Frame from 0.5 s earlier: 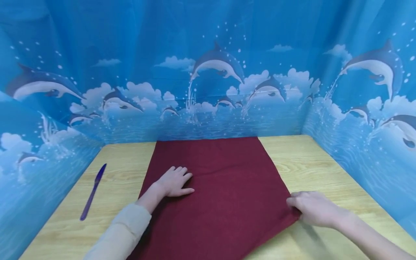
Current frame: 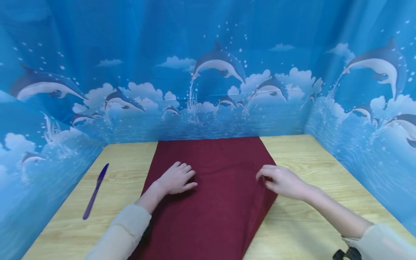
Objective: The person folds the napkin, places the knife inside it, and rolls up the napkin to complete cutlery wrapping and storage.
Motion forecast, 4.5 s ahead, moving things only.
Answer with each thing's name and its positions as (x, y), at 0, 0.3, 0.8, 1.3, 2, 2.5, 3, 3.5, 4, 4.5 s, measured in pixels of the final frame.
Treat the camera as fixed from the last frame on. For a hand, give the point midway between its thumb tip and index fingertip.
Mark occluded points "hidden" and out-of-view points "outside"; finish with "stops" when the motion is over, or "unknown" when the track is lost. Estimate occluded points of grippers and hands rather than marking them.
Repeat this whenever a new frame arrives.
burgundy cloth napkin: (214, 196) (206, 198) (202, 199) (197, 200) (193, 194) (187, 190) (183, 181) (183, 175) (190, 171) (182, 176)
left hand: (194, 181) (193, 173) (200, 164) (198, 162) (189, 158) (177, 145) (166, 138) (165, 129) (164, 134) (161, 151)
right hand: (261, 181) (238, 170) (212, 162) (205, 159) (210, 201) (213, 199) (211, 196) (203, 199) (202, 200) (207, 196)

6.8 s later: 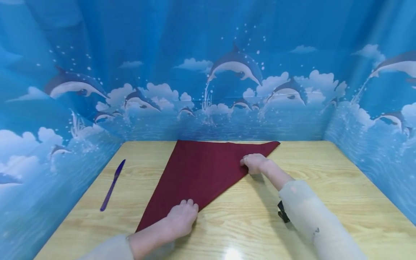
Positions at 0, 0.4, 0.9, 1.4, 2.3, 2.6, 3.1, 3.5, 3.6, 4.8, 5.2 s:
burgundy cloth napkin: (198, 173) (202, 174) (206, 174) (213, 175) (223, 174) (224, 174) (227, 176) (229, 179) (229, 180) (229, 187) (228, 189)
left hand: (189, 218) (193, 215) (190, 208) (190, 201) (193, 190) (194, 190) (196, 193) (196, 196) (195, 197) (194, 204) (195, 200)
right hand: (246, 169) (242, 172) (246, 174) (252, 179) (262, 189) (264, 190) (270, 195) (272, 201) (272, 202) (278, 207) (300, 200)

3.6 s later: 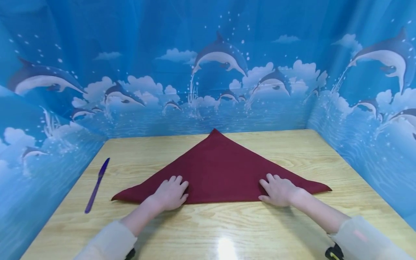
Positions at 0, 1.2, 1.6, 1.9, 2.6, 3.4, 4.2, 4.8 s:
burgundy cloth napkin: (218, 173) (218, 180) stops
left hand: (185, 192) (183, 199) (185, 195) (184, 196) (139, 174) (96, 184) (96, 191) (96, 195)
right hand: (260, 192) (265, 196) (286, 188) (292, 190) (281, 195) (279, 195) stops

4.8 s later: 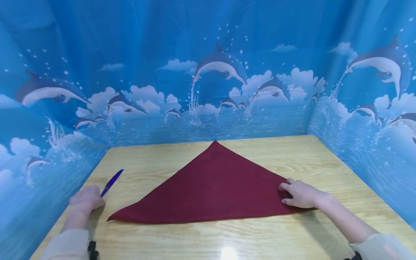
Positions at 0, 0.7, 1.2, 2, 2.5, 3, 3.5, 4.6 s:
iridescent purple table knife: (101, 196) (102, 195) (101, 193) (107, 184) (139, 174) (181, 178) (194, 189) (213, 201)
left hand: (98, 203) (99, 202) (98, 200) (103, 190) (136, 181) (172, 185) (187, 193) (202, 204)
right hand: (281, 199) (280, 199) (281, 198) (277, 194) (275, 193) (269, 186) (265, 184) (259, 185)

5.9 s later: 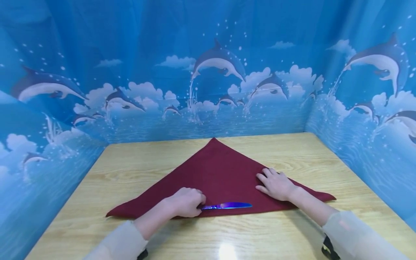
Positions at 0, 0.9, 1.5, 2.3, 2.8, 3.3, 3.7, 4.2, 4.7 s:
left hand: (198, 210) (198, 210) (198, 211) (174, 208) (150, 214) (134, 211) (121, 207) (116, 200) (115, 191)

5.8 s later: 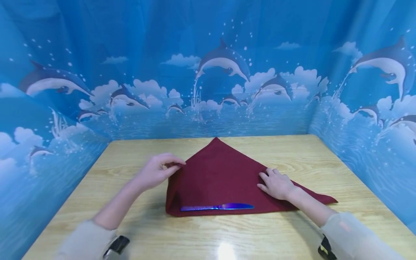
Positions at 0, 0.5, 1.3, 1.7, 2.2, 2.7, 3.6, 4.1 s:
left hand: (182, 166) (202, 171) (227, 176) (229, 176) (218, 190) (210, 207) (212, 211) (204, 204)
right hand: (259, 181) (256, 180) (243, 176) (232, 181) (236, 183) (242, 195) (249, 208) (249, 209)

